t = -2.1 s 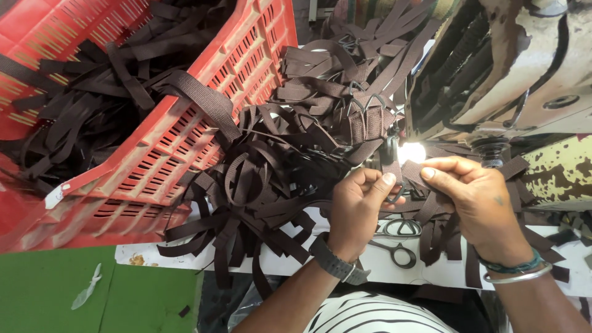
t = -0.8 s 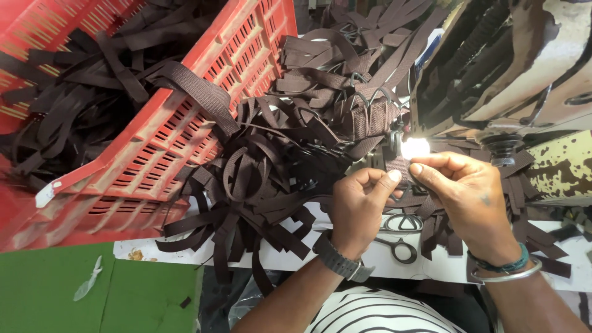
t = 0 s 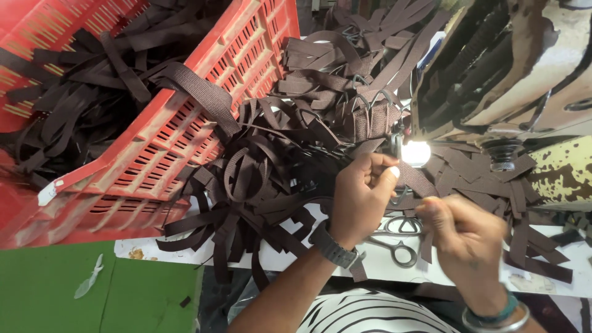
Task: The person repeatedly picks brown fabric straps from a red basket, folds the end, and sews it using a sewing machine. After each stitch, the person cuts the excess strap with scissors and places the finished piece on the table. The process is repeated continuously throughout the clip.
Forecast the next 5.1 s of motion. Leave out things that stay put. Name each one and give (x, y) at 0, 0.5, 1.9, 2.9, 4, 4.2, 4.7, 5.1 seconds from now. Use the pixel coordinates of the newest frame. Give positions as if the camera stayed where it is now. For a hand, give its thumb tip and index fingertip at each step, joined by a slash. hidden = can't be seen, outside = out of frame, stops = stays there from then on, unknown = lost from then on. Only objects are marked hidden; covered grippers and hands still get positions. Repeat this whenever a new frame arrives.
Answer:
short brown webbing tab: (395, 171) (398, 170) (404, 155) (380, 131) stops
brown webbing strap: (418, 182) (418, 176) (412, 158) hidden hidden hidden hidden hidden
short brown webbing tab: hidden hidden hidden hidden (454, 176) (466, 195) (405, 195) (371, 185)
left hand: (394, 175)/(397, 167) (391, 163)/(388, 152) (389, 167)/(391, 139) (382, 163)/(382, 138) (364, 165)/(361, 157) (371, 173)/(364, 181) (385, 214)/(394, 210) (360, 197)/(365, 187)
right hand: (425, 201)/(417, 201) (396, 189)/(385, 205) (419, 165)/(421, 150) (421, 166)/(419, 170) (447, 191)/(468, 167) (471, 181)/(481, 173) (427, 198)/(419, 199) (402, 214)/(401, 201)

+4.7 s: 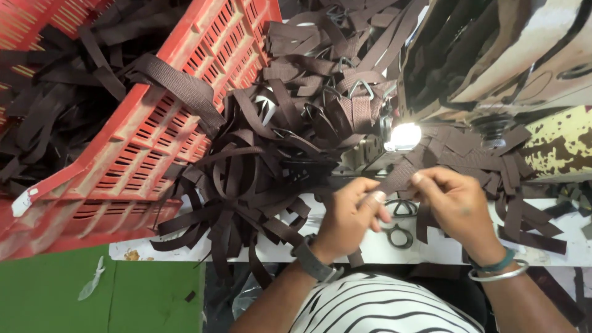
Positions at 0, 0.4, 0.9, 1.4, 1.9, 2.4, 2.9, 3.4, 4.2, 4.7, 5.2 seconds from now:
short brown webbing tab: (396, 179) (361, 172) (362, 172) (360, 169) (363, 174) (384, 195) (383, 196) (396, 192) (398, 196) (394, 194) (394, 183)
dark triangular metal ring: hidden hidden hidden hidden (401, 199) (406, 190) (400, 189) (399, 200) (398, 221) (395, 213) (394, 208)
left hand: (376, 200)/(386, 195) (350, 184)/(355, 174) (350, 184)/(356, 174) (348, 183)/(353, 170) (349, 186)/(355, 173) (367, 199)/(380, 185) (363, 201)/(385, 186) (382, 200)/(386, 190) (383, 193)/(391, 175) (387, 190)/(390, 172) (385, 181)/(391, 169)
right hand: (418, 181)/(411, 182) (396, 199)/(394, 185) (415, 180)/(413, 175) (443, 187)/(432, 175) (406, 206)/(404, 196) (419, 188)/(412, 180) (407, 186)/(397, 185) (416, 182)/(392, 185) (410, 199)/(409, 200) (406, 193)/(405, 189) (408, 190)/(402, 178)

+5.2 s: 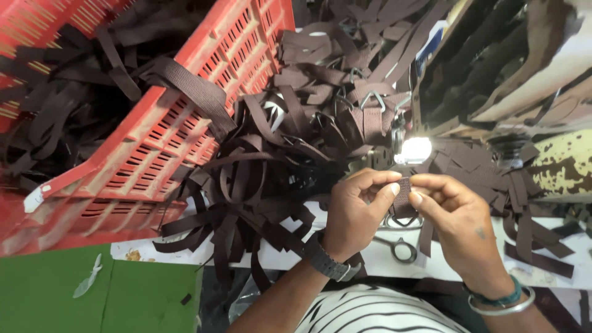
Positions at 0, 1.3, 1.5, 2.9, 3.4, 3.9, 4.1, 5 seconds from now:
short brown webbing tab: (402, 193) (410, 159) (399, 170) stops
dark triangular metal ring: (402, 219) (410, 176) (398, 188) (394, 193) (398, 193) (400, 192) (398, 193) (397, 185)
left hand: (395, 191)/(400, 180) (363, 167)/(365, 155) (336, 192)/(338, 175) (390, 166)/(390, 144) (391, 162)/(392, 145) (392, 168)/(396, 146) (390, 169)/(392, 145) (341, 212)/(346, 201)
right hand: (416, 201)/(410, 189) (440, 170)/(424, 171) (432, 182)/(414, 179) (576, 225)/(579, 209) unknown

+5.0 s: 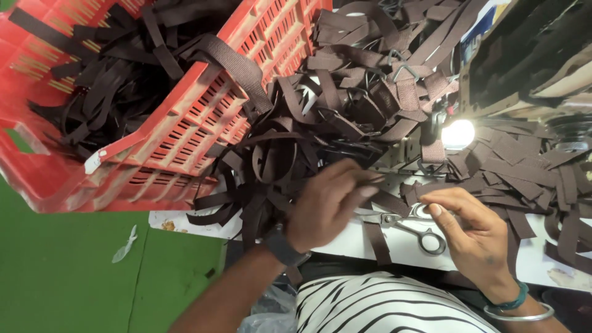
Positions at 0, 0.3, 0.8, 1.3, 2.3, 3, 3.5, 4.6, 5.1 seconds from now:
short brown webbing tab: (432, 152) (432, 152) (443, 152) (442, 150) (441, 148) (436, 150) (436, 138) (438, 131) (441, 132)
dark triangular metal ring: (433, 169) hidden hidden hidden (439, 170) (439, 167) (437, 149) (437, 141) hidden
brown webbing strap: (388, 201) (447, 184) (495, 165) (475, 158) (459, 152) (461, 158) (462, 143) (466, 133) hidden
left hand: (372, 190)/(378, 180) (446, 192)/(455, 160) (437, 160)/(432, 161) (436, 156)/(436, 159) (436, 153)/(437, 162) (426, 146)/(426, 139) (424, 127)/(429, 112) (423, 120)/(444, 105) (425, 137)/(431, 108)
right hand: (430, 211)/(423, 202) (444, 202)/(439, 197) (509, 161)/(497, 160) (483, 150)/(482, 147) (460, 148)/(450, 140) (430, 172)/(416, 183) (429, 153)/(413, 165) (431, 145)/(417, 156) (460, 136)/(470, 145)

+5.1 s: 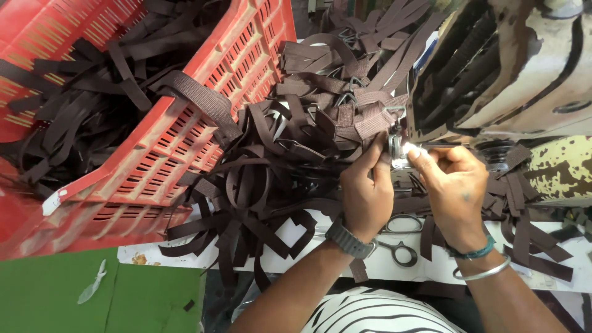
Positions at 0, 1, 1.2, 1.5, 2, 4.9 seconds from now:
short brown webbing tab: (399, 154) (382, 144) (384, 133) stops
short brown webbing tab: hidden hidden hidden hidden (458, 192) (386, 204)
left hand: (385, 158)/(387, 132) (388, 183)/(386, 152) (390, 173)/(390, 142) (382, 198)/(386, 194) (410, 202)/(422, 201) (371, 214)/(382, 206)
right hand: (416, 155)/(425, 162) (398, 170)/(392, 175) (406, 171)/(401, 177) (465, 192)/(468, 171) (472, 197)/(470, 187) unknown

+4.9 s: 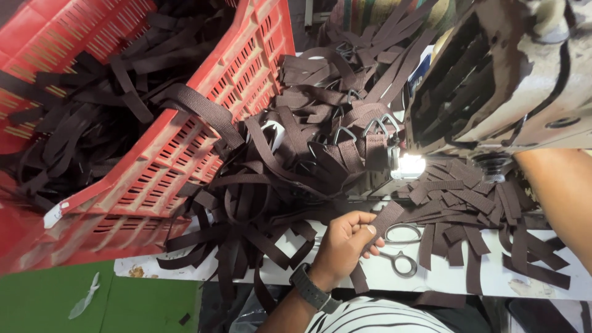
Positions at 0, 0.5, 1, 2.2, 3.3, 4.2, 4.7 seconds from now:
short brown webbing tab: (385, 220) (389, 216) (380, 216) (378, 208) (402, 226) (395, 217) (399, 227)
dark triangular metal ring: hidden hidden hidden hidden (423, 218) (402, 219) (400, 241)
left hand: (370, 231)/(381, 222) (375, 228)/(383, 221) (369, 226)/(376, 219) (366, 219)/(374, 209) (383, 231)/(401, 217) (377, 216)/(376, 200) (392, 207)/(391, 184)

